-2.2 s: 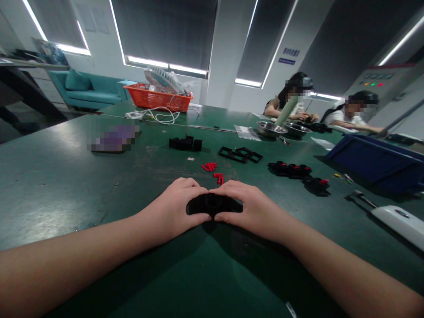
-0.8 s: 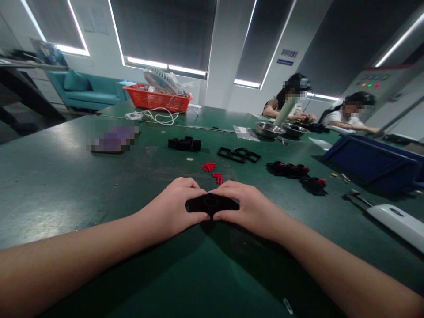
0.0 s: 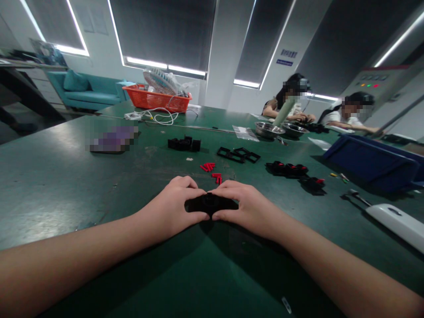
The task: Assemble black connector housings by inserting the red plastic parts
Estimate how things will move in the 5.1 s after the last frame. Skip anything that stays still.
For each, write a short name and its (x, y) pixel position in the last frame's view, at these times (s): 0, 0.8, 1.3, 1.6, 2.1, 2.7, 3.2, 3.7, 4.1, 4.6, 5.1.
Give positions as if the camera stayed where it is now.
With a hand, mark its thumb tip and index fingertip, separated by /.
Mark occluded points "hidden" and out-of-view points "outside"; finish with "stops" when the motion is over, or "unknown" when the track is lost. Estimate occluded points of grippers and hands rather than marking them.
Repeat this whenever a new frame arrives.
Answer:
right hand: (213, 217)/(204, 202) (214, 216)/(205, 200) (213, 217)/(205, 199) (214, 217)/(205, 198) (214, 216)/(205, 198) (214, 216)/(206, 199) (213, 216)/(205, 199) (217, 201)/(208, 191) (235, 199)/(222, 195) (238, 200)/(229, 199) (223, 202)/(216, 194)

